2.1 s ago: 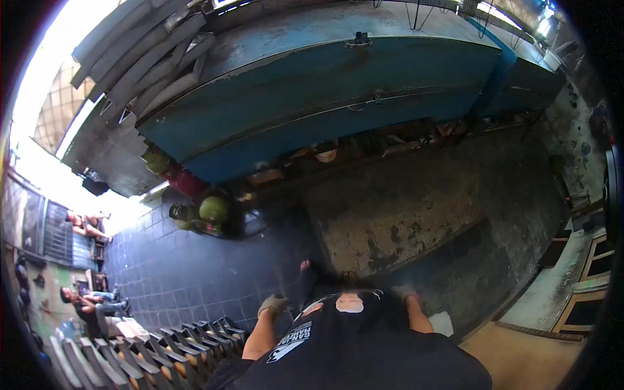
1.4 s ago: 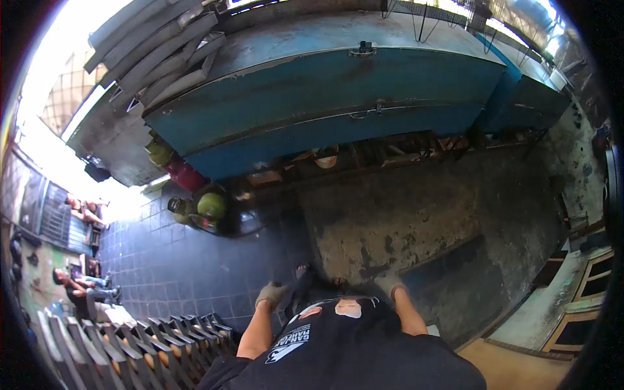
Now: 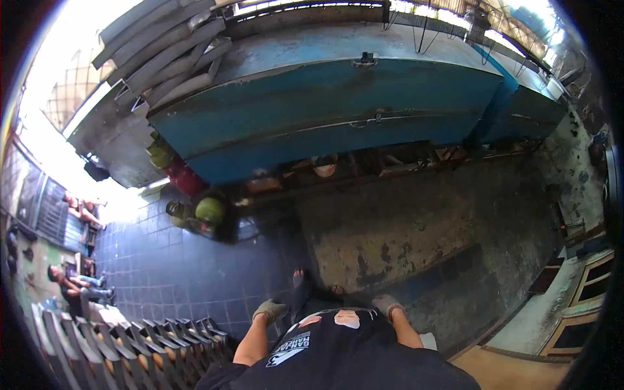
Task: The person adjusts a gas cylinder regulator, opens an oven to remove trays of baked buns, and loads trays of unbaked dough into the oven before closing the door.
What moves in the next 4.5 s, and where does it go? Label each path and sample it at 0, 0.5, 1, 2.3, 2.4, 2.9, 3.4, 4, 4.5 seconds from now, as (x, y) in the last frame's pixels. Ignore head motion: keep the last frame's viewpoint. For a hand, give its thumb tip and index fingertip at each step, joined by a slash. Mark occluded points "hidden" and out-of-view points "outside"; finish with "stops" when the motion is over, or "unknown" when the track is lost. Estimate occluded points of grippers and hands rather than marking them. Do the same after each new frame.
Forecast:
upper blue oven door: (361, 90) (361, 90) (361, 90) (361, 90) (361, 90) (359, 89) (354, 100) (354, 101) (363, 74)
left hand: (287, 307)/(281, 307) (286, 311)/(280, 311) (277, 316)/(270, 316) (263, 306)/(258, 307) (264, 297)/(260, 301) (303, 240)/(301, 243) (307, 245)/(305, 251) (310, 238)/(309, 243) (309, 223)/(307, 229)
right hand: (373, 301)/(376, 300) (375, 304)/(377, 305) (363, 297)/(366, 295) (374, 207)/(379, 203) (374, 154)/(379, 151) (361, 51)/(366, 47) (369, 75)/(376, 72) (372, 90)/(378, 84) (360, 53)/(370, 39)

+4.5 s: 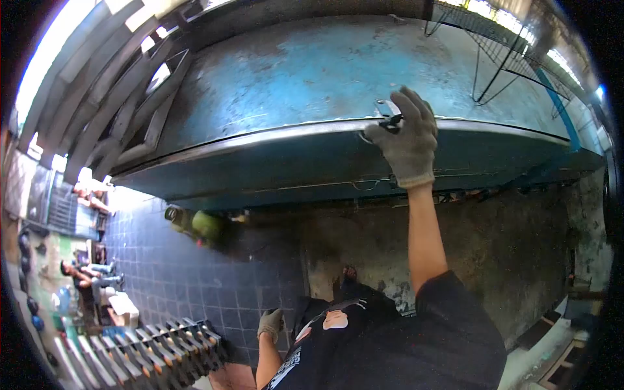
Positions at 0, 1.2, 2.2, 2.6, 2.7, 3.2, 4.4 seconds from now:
upper blue oven door: (371, 156) (341, 154) stops
lower blue oven door: (369, 192) (364, 191) (377, 205) stops
metal tray of nine buns: hidden hidden (306, 198) (304, 236) (302, 237) (305, 218) (305, 185)
left hand: (282, 309)/(282, 309) (239, 248)/(236, 238) (302, 220)/(301, 216) (294, 283)/(294, 281) (285, 278)/(285, 276) (266, 211)/(263, 204) (238, 271)/(240, 271)
right hand: (366, 128)/(393, 96) (373, 183)/(373, 180) (373, 256)/(375, 244) (354, 227)/(364, 230) (354, 238)/(363, 240) (326, 262)/(325, 263) (319, 278)/(324, 267)

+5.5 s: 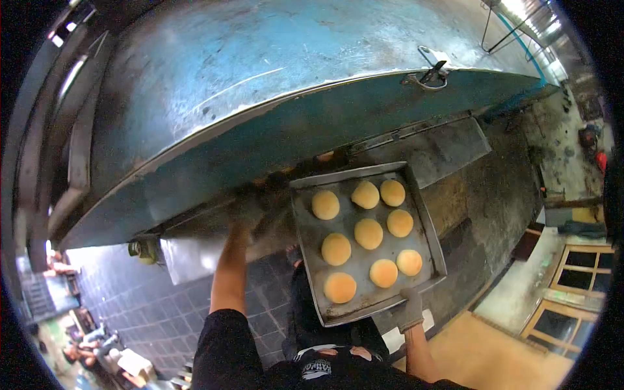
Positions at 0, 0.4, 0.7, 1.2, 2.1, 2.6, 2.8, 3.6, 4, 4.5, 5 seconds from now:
metal tray of nine buns: (367, 238) (315, 209) (310, 191) (312, 190) hidden hidden hidden hidden hidden hidden hidden
metal tray of nine buns: (265, 185) (221, 228) (210, 234) (213, 231) hidden hidden hidden hidden hidden hidden hidden
metal tray of nine buns: hidden hidden hidden hidden hidden hidden hidden (452, 174) (461, 164) (484, 193) (494, 173)
left hand: (266, 201)/(258, 189) (221, 284)/(207, 286) (204, 290)/(194, 289) (243, 262)/(252, 260) (228, 212)/(223, 205) (328, 269)/(328, 267) (364, 261)/(362, 259) (424, 190)/(412, 184) (449, 182)/(440, 174) (445, 125)/(438, 118) (456, 177)/(448, 171)
right hand: (404, 291)/(400, 288) (359, 253)/(352, 243) (341, 220)/(338, 212) (335, 232)/(335, 225) (307, 191)/(306, 172) (393, 134)/(393, 131) (401, 141)/(399, 139) (482, 179)/(478, 173) (480, 192)/(474, 191) (503, 228)/(499, 223) (513, 206)/(508, 203)

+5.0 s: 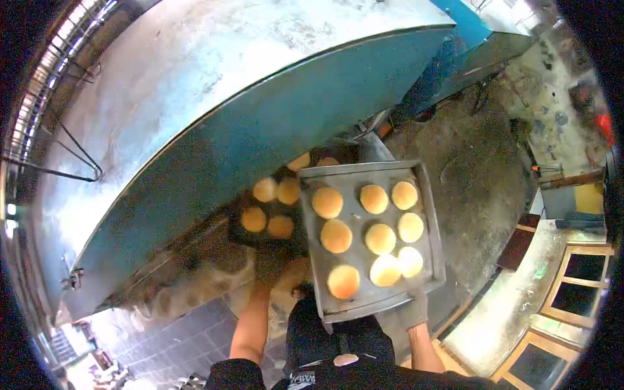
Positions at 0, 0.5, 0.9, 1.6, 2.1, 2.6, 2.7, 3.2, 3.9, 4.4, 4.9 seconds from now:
lower blue oven door: (200, 273) (200, 273) (200, 273) (200, 273) (199, 280) (154, 277) (156, 271) (172, 258) stops
metal tray of nine buns: (374, 239) (328, 193) (324, 180) hidden hidden hidden hidden hidden hidden hidden hidden
metal tray of nine buns: (278, 200) (229, 237) (225, 240) hidden hidden hidden hidden hidden hidden hidden hidden
left hand: (294, 260)/(287, 251) (263, 274)/(253, 267) (260, 287)/(258, 287) (232, 246)/(223, 235) (200, 293)/(195, 291) (125, 280)/(129, 269) (134, 274)/(132, 268) (203, 328)/(200, 324) (271, 384)/(269, 382) outside unknown
right hand: (404, 294)/(401, 284) (378, 219)/(369, 213) (368, 194)/(358, 195) (306, 193)/(305, 186) (228, 256)/(220, 244) (155, 278)/(144, 265) (154, 288)/(150, 271) (222, 294)/(230, 281) (324, 352)/(336, 340) (344, 373)/(348, 363) outside/(341, 383)

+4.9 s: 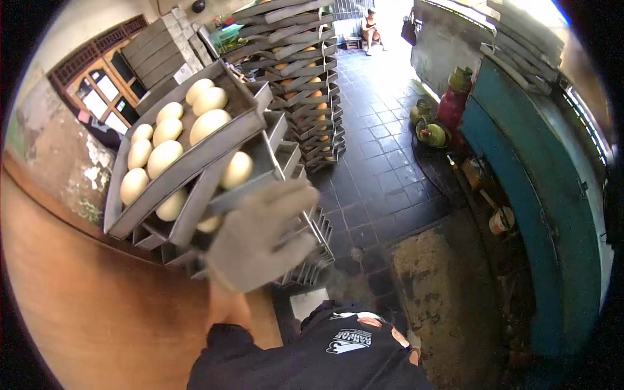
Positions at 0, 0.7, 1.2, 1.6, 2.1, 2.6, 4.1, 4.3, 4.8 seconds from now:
left hand: (307, 241)/(309, 195) (266, 268)/(283, 243) (271, 280)/(284, 250) (268, 283)/(283, 257) (263, 292)/(277, 264) (262, 285)/(277, 257) (261, 289)/(280, 262) (261, 289)/(280, 264) (262, 292)/(281, 268)
right hand: (405, 332)/(410, 332) (373, 367)/(377, 366) outside outside outside outside outside stops

